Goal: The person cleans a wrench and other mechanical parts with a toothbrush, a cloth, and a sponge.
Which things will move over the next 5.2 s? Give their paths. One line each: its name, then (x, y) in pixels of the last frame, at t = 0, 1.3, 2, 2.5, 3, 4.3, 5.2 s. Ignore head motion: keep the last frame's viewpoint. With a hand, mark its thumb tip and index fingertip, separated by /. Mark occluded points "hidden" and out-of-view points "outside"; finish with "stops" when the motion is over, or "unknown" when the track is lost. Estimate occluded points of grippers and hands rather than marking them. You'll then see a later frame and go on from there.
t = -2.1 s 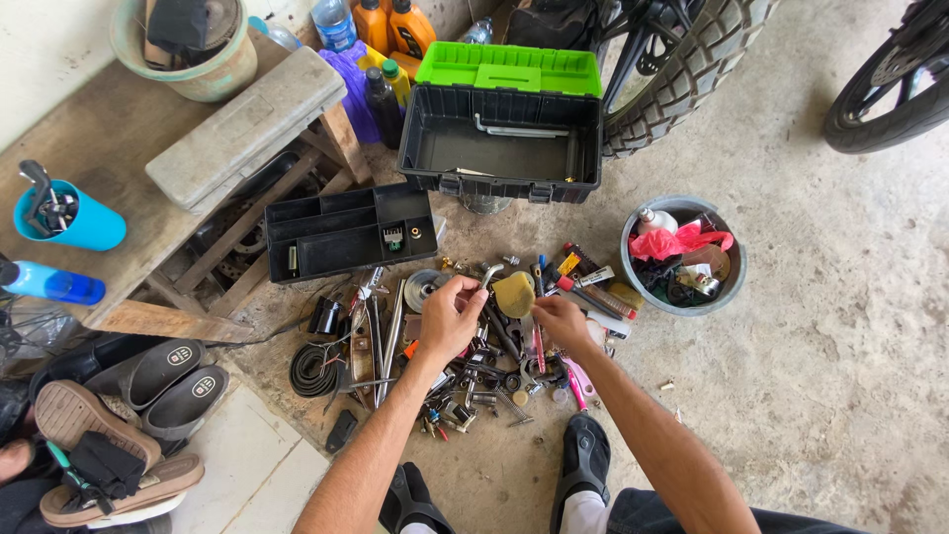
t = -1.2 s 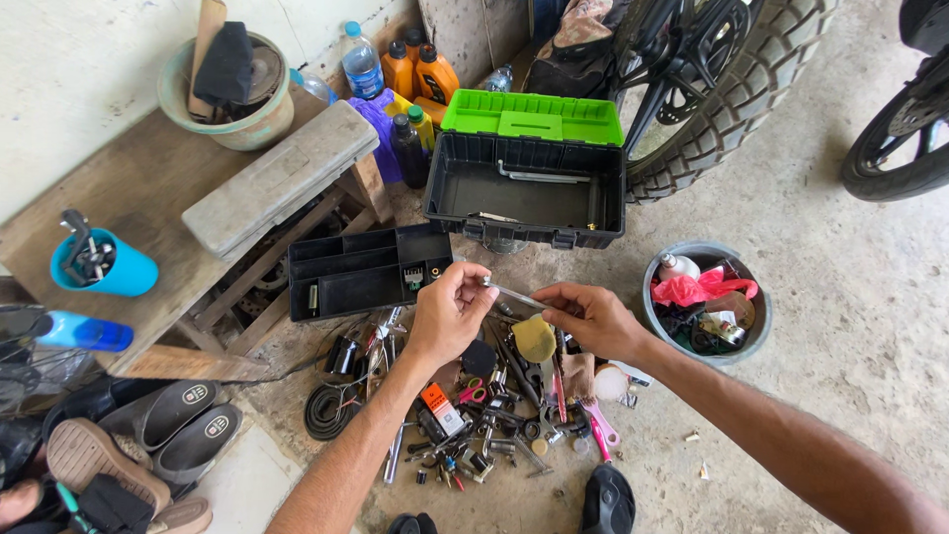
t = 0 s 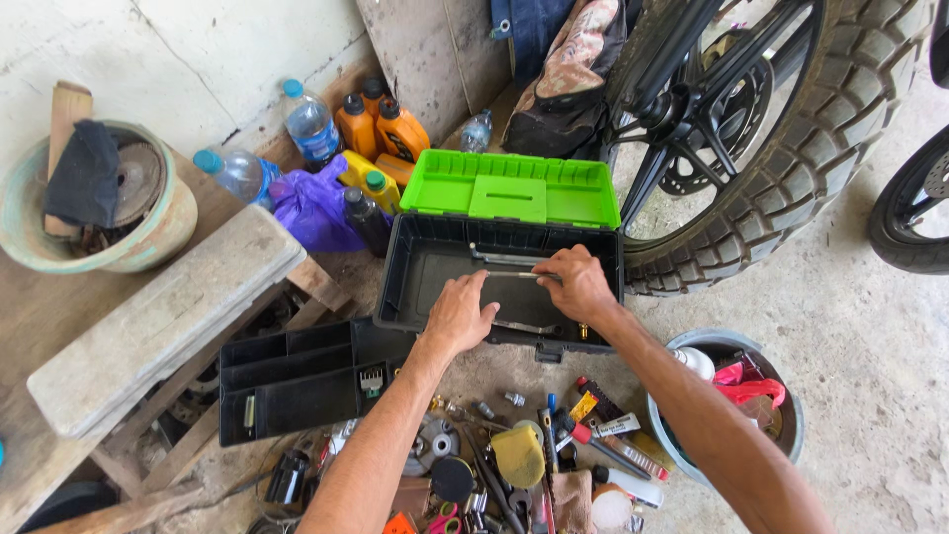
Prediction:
left hand: (495, 309)/(479, 271) (495, 307)/(480, 265) (510, 315)/(502, 292) (512, 414)/(503, 398) (479, 503)/(468, 489) (407, 494)/(401, 488) (395, 506)/(388, 496)
right hand: (543, 281)/(538, 272) (534, 277)/(531, 264) (547, 318)/(551, 293) (546, 402)/(555, 373) (550, 499)/(560, 464) (479, 472)/(492, 444) (481, 457)/(493, 450)

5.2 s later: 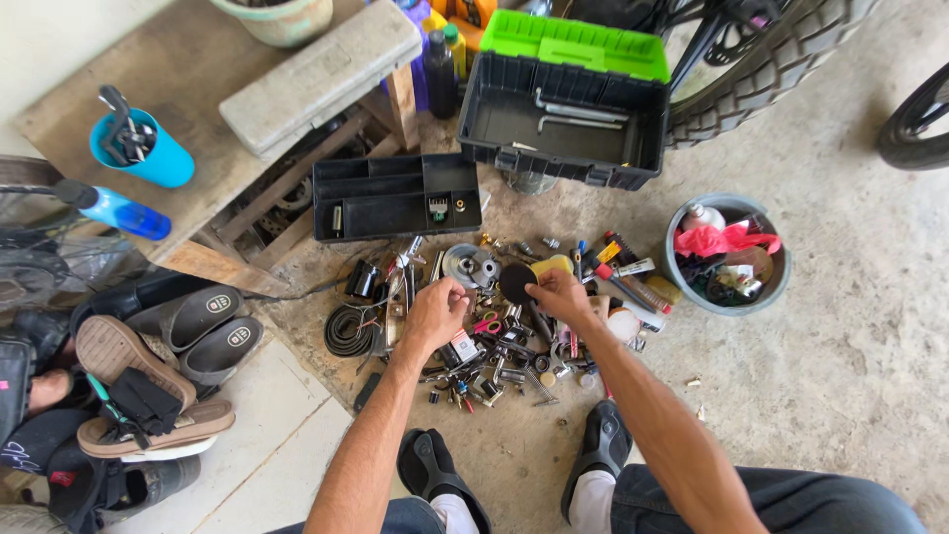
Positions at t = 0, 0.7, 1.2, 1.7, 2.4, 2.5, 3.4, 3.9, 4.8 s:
black and yellow round backing pad: (516, 282) (616, 280) (597, 269) (588, 264) (511, 287) (504, 285) (493, 254) (535, 214) (542, 223)
red and white toothbrush: (572, 341) (572, 341) (572, 341) (572, 341) (572, 341) (572, 341) (610, 261) (624, 275) (601, 265)
left hand: (465, 300)/(459, 294) (604, 277)/(572, 248) (559, 241)/(558, 232) (561, 229)/(591, 220) (495, 247)/(513, 271) (488, 246)/(506, 270) (472, 219)/(504, 226) (483, 168)/(543, 170) (492, 180)/(536, 160)
right hand: (527, 286)/(536, 285) (633, 270)/(625, 257) (622, 272)/(617, 269) (608, 254)/(590, 258) (583, 291)/(581, 297) (575, 303)/(576, 309) (613, 270)/(618, 273) (613, 243)/(581, 263) (599, 260)/(576, 276)

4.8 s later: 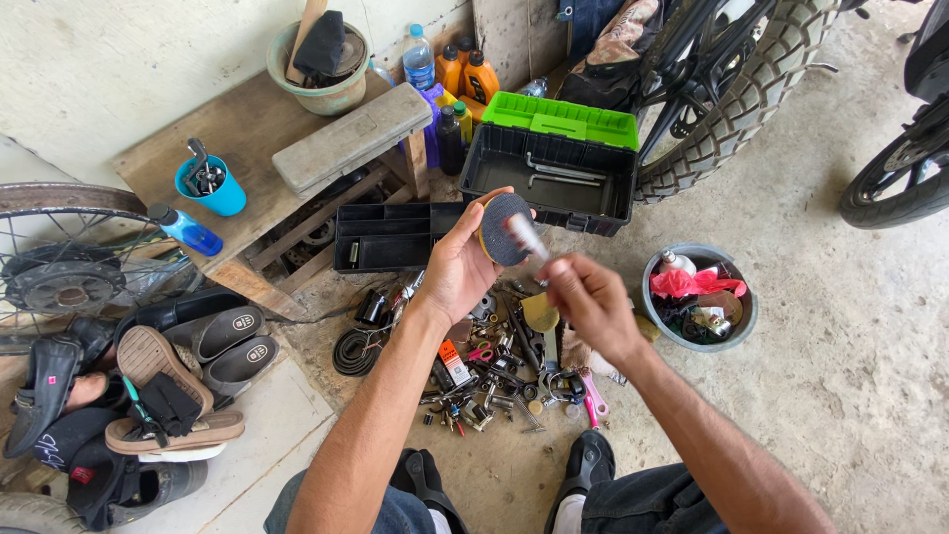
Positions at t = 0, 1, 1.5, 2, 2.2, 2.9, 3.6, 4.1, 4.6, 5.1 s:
black and yellow round backing pad: (506, 230) (539, 247) (533, 221) (507, 195) (532, 206) (525, 197) (509, 206) (525, 215) (533, 209) (543, 220)
red and white toothbrush: (546, 260) (599, 234) (577, 250) (580, 261) (584, 246) (575, 264) (569, 265) (617, 215) (612, 232) (590, 226)
left hand: (473, 202)/(508, 191) (530, 255)/(540, 220) (524, 229)/(518, 201) (497, 206)/(490, 179) (522, 213)/(517, 187) (520, 205)/(512, 183) (499, 214)/(493, 192) (510, 217)/(496, 185) (530, 237)/(507, 171) (523, 228)/(513, 198)
right hand: (559, 271)/(542, 284) (558, 262)/(551, 253) (578, 255)/(555, 266) (588, 264)/(572, 282) (587, 248)/(565, 263) (581, 264)/(564, 287) (577, 268)/(566, 287) (564, 220)/(556, 217) (570, 227)/(567, 215) (586, 226)/(582, 233)

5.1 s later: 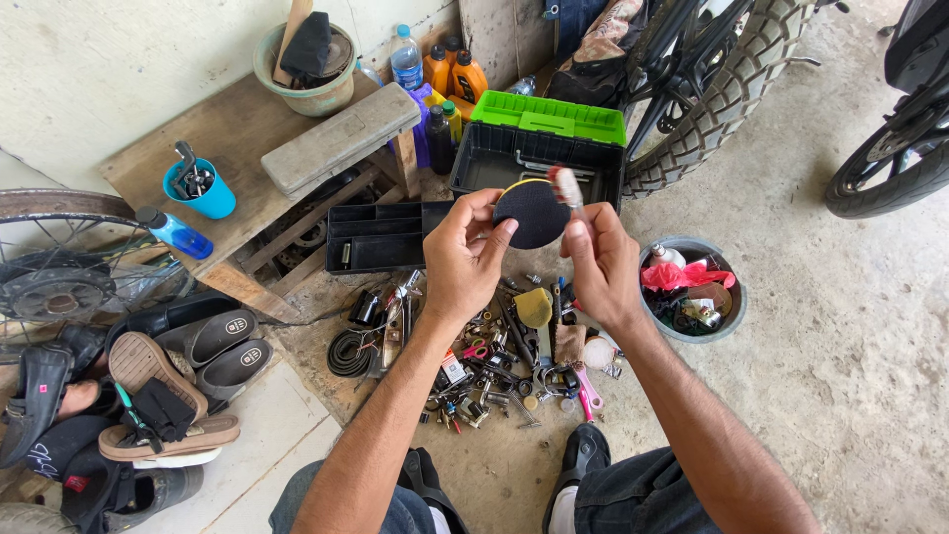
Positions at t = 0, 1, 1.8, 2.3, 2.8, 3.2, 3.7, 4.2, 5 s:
black and yellow round backing pad: (531, 214) (532, 211) (530, 203) (542, 216) (538, 216) (520, 217) (510, 213) stops
red and white toothbrush: (577, 218) (577, 234) (620, 202) (623, 204) (614, 209) (581, 213) (577, 225) (570, 228) (607, 210)
left hand: (511, 222)/(501, 193) (513, 223)/(502, 206) (511, 220)/(505, 210) (515, 242)/(528, 239) (543, 250)/(506, 177) (533, 243)/(509, 192) (519, 239)/(496, 193) (511, 235)/(482, 175) (515, 239)/(486, 184)
right hand: (574, 219)/(570, 226) (584, 234)/(579, 249) (616, 192)/(565, 220) (577, 217)/(563, 216) (567, 227)/(555, 217) (585, 217)/(562, 240) (586, 226)/(569, 256) (576, 234)/(564, 263) (614, 215)/(588, 247)

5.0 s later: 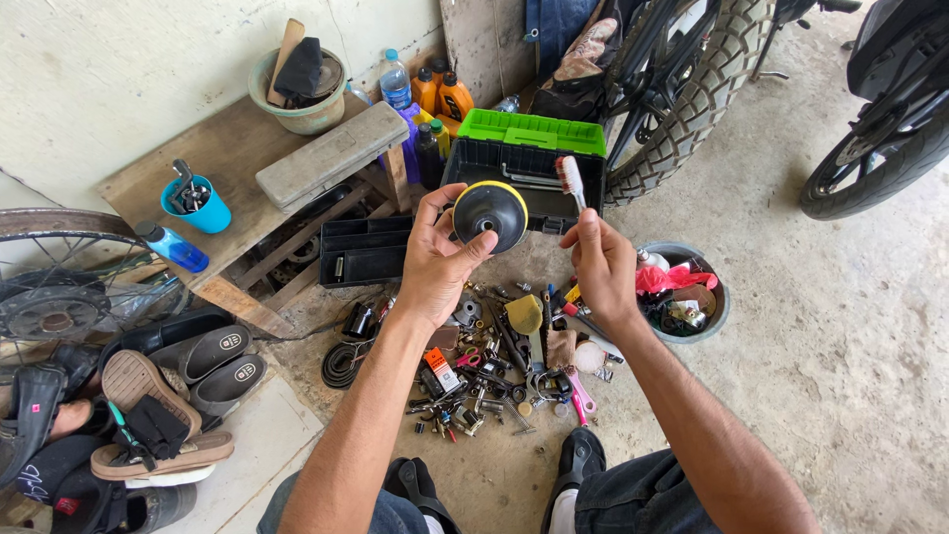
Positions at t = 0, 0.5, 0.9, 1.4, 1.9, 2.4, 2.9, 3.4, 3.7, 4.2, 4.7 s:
black and yellow round backing pad: (489, 217) (465, 245) (463, 268) (470, 300) (476, 307) (475, 303) (494, 287) (510, 274) (506, 278) (523, 268) (525, 268)
red and white toothbrush: (581, 211) (563, 252) (569, 303) (536, 350) (520, 351) stops
brown cloth: (560, 347) (560, 347) (560, 347) (555, 353) (550, 357) (556, 355) (558, 290) (547, 246) (568, 270) (581, 271) (559, 263)
left hand: (495, 240)/(467, 190) (476, 255)/(461, 227) (475, 272)/(461, 255) (480, 304)/(468, 292) (484, 309)/(473, 299) (483, 306)/(472, 295) (495, 284)/(496, 279) (512, 272)/(517, 261) (506, 279)/(513, 264) (525, 265)/(529, 255) (543, 267)/(537, 255)
right hand: (590, 217)/(567, 248) (578, 269)/(563, 273) (576, 312)/(579, 319) (534, 350)/(543, 351) (546, 353)/(557, 357) (560, 365)/(567, 367) (570, 291)/(569, 283) (551, 253)/(548, 241) (558, 263)/(547, 254) (567, 251)/(548, 239) (567, 265)/(568, 224)

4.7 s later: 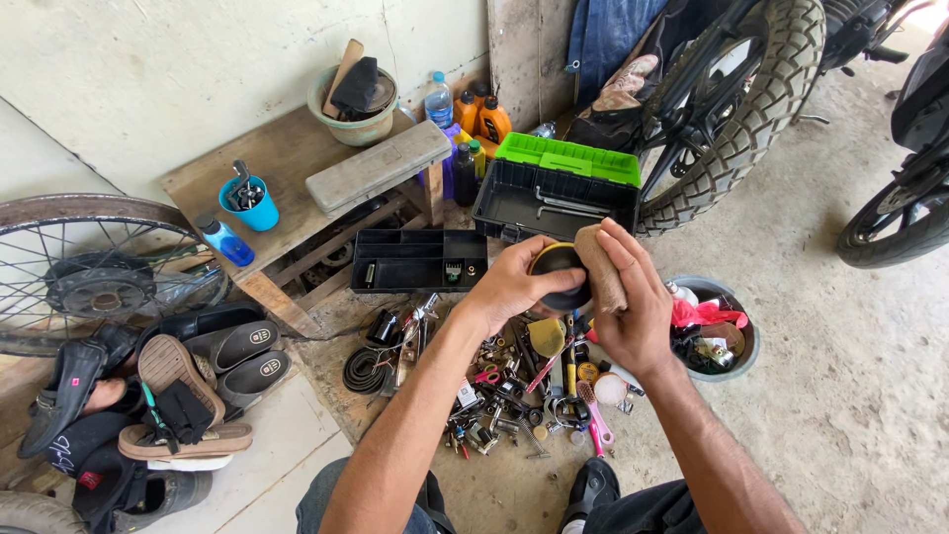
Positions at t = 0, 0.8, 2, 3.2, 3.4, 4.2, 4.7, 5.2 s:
black and yellow round backing pad: (560, 276) (539, 282) (536, 233) (531, 262) (531, 255) (517, 243) (546, 257) (539, 243)
brown cloth: (599, 268) (620, 253) (562, 272) (564, 264) (564, 260) (540, 304) (593, 251) (564, 263)
left hand: (580, 275)/(572, 264) (548, 275)/(552, 277) (547, 242)/(523, 233) (544, 258)/(526, 246) (545, 248)/(523, 243) (525, 238)/(502, 225) (547, 257)/(531, 236) (550, 243)/(526, 221)
right hand: (603, 274)/(607, 235) (596, 251)/(616, 219) (565, 300)/(574, 240) (568, 293)/(567, 230) (567, 294)/(575, 229) (541, 322)/(523, 276) (586, 259)/(600, 213) (566, 295)/(579, 232)

